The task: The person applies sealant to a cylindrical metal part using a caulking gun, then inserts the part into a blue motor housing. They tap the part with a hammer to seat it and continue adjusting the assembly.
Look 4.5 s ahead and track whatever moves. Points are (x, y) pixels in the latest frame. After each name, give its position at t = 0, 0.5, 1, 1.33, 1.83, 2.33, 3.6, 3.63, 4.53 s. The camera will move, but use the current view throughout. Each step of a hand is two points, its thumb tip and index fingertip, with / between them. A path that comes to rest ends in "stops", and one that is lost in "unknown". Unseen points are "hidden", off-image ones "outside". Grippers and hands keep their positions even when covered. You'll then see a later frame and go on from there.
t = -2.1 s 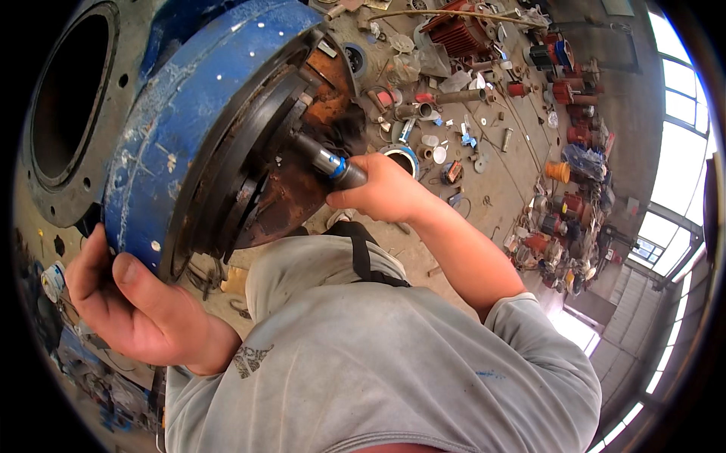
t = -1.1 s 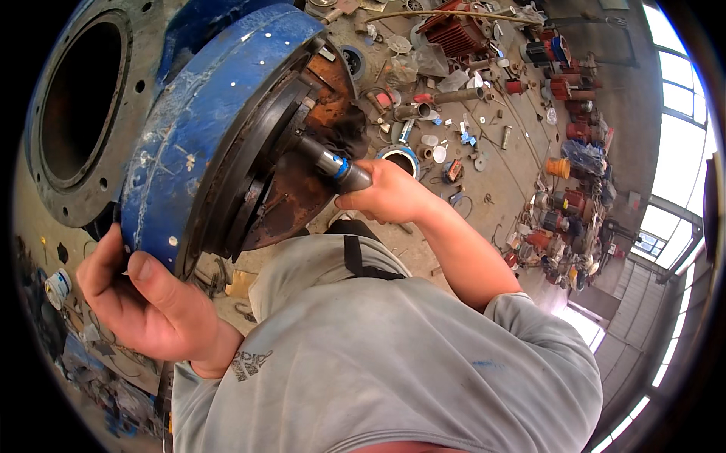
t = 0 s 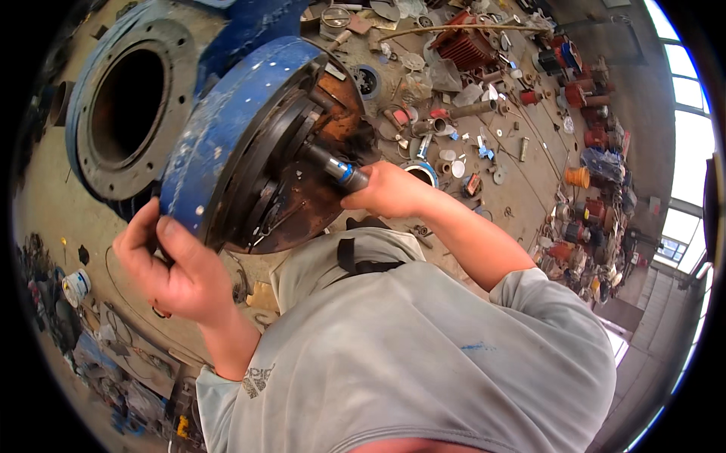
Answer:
cylindrical metal sleeve: (356, 182) (434, 213) (426, 214) (434, 235) (438, 260) (481, 318) (534, 319) (534, 319) (526, 286)
left hand: (163, 216)/(155, 200) (154, 226)/(150, 211) (132, 228)/(131, 205) (130, 225)/(126, 198) (137, 222)/(130, 198) (491, 346)/(474, 278) (509, 309)/(553, 316) (509, 308)/(553, 315) (513, 295)/(537, 273)
right hand: (347, 205)/(364, 203) (416, 227)/(418, 217) (438, 229)/(406, 209) (443, 252)/(409, 220) (436, 279)/(428, 237) (471, 335)/(507, 286) (531, 333)/(540, 328) (532, 333)/(540, 328) (527, 294)/(541, 291)

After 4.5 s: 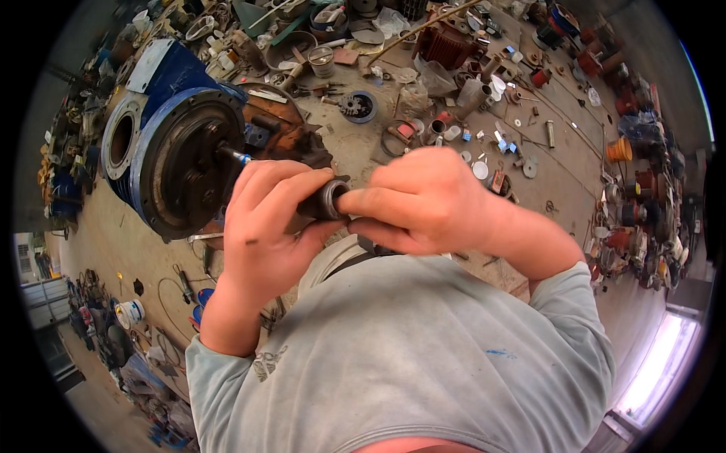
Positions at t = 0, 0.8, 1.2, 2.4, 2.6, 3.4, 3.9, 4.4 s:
cylindrical metal sleeve: (324, 200) (375, 231) (362, 216) (284, 188) (287, 178) (266, 167) stops
left hand: (335, 222)/(324, 177) (378, 243)/(375, 212) (372, 227)/(359, 200) (276, 181)/(290, 179) (276, 173)/(294, 167) (261, 170)/(277, 157) stops
right hand: (366, 223)/(348, 203) (386, 218)/(390, 238) (422, 183)/(429, 190) (291, 198)/(300, 190) (287, 188)/(296, 177) (270, 175)/(276, 156) (272, 166)/(278, 169) (272, 165)/(279, 167)

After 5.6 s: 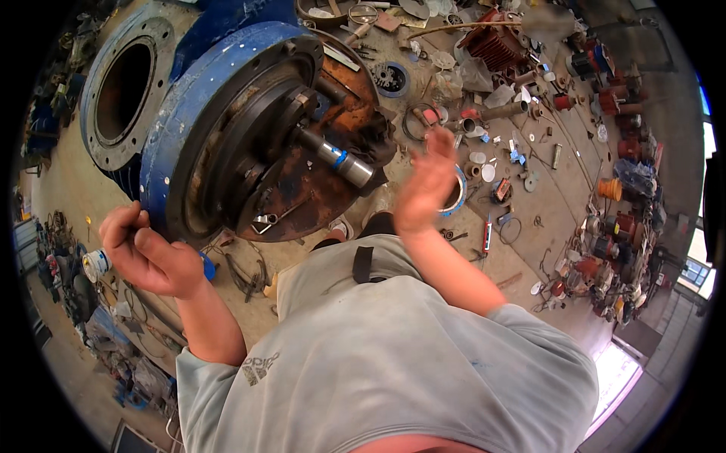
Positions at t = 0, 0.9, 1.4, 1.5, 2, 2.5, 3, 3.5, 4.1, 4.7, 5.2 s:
left hand: (132, 232)/(130, 207) (142, 209)/(135, 203) (131, 202)/(114, 202) (126, 214)/(107, 213) (385, 258)/(401, 241) (389, 270)/(391, 253) (394, 290)/(388, 282) (376, 264)/(368, 258) (407, 285)/(396, 272) (412, 268)/(406, 255) (415, 276)/(413, 264)
right hand: (439, 160)/(442, 131) (375, 136)/(388, 97) (462, 207)/(456, 192) (467, 230)/(460, 220) (449, 292)/(449, 294) (437, 307)/(435, 311) (465, 298)/(462, 300) (473, 296)/(472, 298) (456, 259)/(458, 255) (443, 248)/(447, 244) (441, 250)/(445, 253)

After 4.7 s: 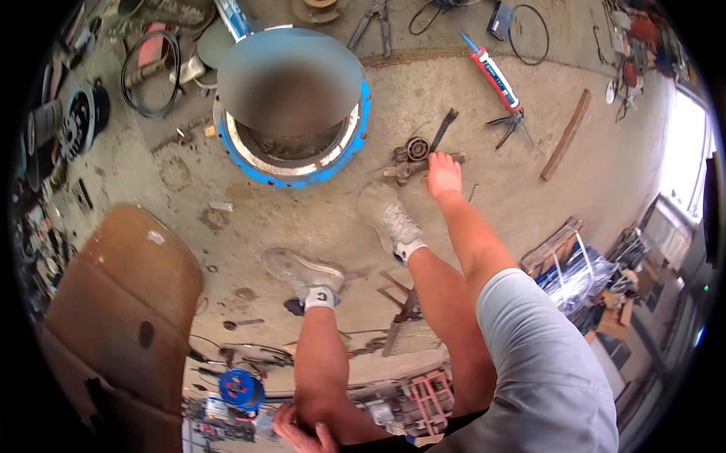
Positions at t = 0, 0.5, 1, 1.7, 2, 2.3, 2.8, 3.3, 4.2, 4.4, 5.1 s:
ball-peen hammer with wooden handle: (422, 166) (419, 188) (564, 314) (635, 292) (652, 283) hidden hidden hidden hidden hidden hidden
left hand: (322, 422)/(294, 408) (348, 411)/(326, 399) (344, 401)/(320, 395) outside (417, 443)/(420, 435) (423, 434)/(426, 423) (443, 423)/(446, 415) (420, 431)/(422, 421) (329, 435)/(336, 430) (311, 445)/(320, 440) (236, 413)/(243, 411)
right hand: (431, 173)/(433, 160) (420, 204)/(437, 195) (564, 332)/(569, 320) (623, 304)/(635, 308) (651, 279)/(660, 276) (674, 246)/(682, 196) (616, 211)/(596, 186) (583, 360)/(610, 312) outside (289, 442)/(302, 434) (202, 417)/(208, 415)

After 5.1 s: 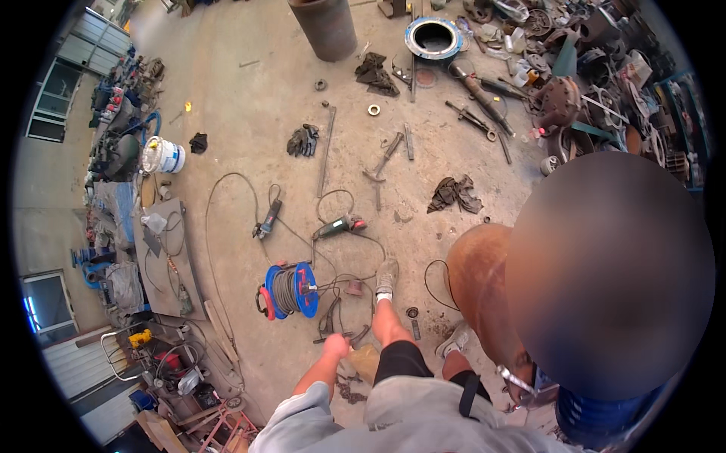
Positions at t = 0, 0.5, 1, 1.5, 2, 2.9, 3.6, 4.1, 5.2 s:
ball-peen hammer with wooden handle: hidden hidden hidden hidden hidden (449, 444) (551, 431) (575, 429) (567, 432)
flat dark steel bar: (378, 196) (378, 196) (376, 195) (398, 207) (424, 209) outside (583, 437) (597, 409) (598, 408)
left hand: (350, 340)/(343, 342) (365, 245)/(359, 238) (379, 205)/(370, 207) (395, 220)/(391, 215) (396, 218)/(400, 205) outside (577, 433)/(584, 432) (589, 411)/(592, 413) (590, 411)/(593, 411)
right hand: (443, 351)/(444, 356) (412, 346)/(414, 353) (409, 339)/(411, 346) (438, 380)/(442, 386) outside (445, 443)/(439, 449) (547, 430)/(541, 433) (577, 426)/(575, 423) (568, 431)/(564, 430)

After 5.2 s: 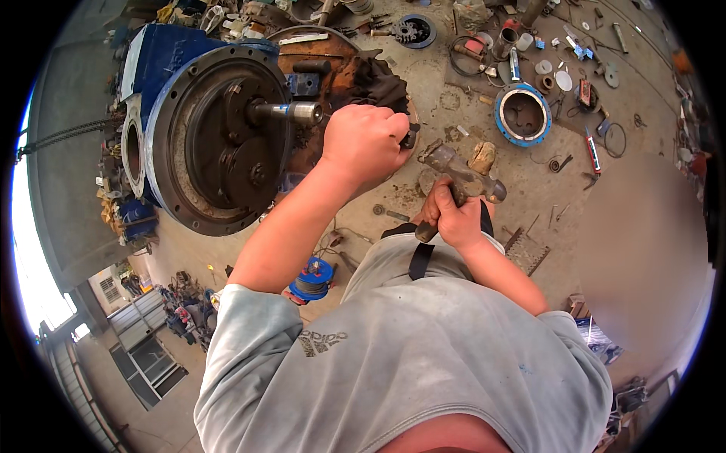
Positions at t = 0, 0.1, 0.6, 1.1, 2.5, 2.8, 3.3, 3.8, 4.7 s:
right hand: (437, 188)/(435, 193) (437, 187)/(435, 192) (440, 181)/(439, 189) (440, 182)/(435, 189) (451, 183)/(448, 188) (432, 182)/(430, 188) (443, 181)/(439, 190) (437, 185)/(436, 192) (448, 183)/(444, 189)

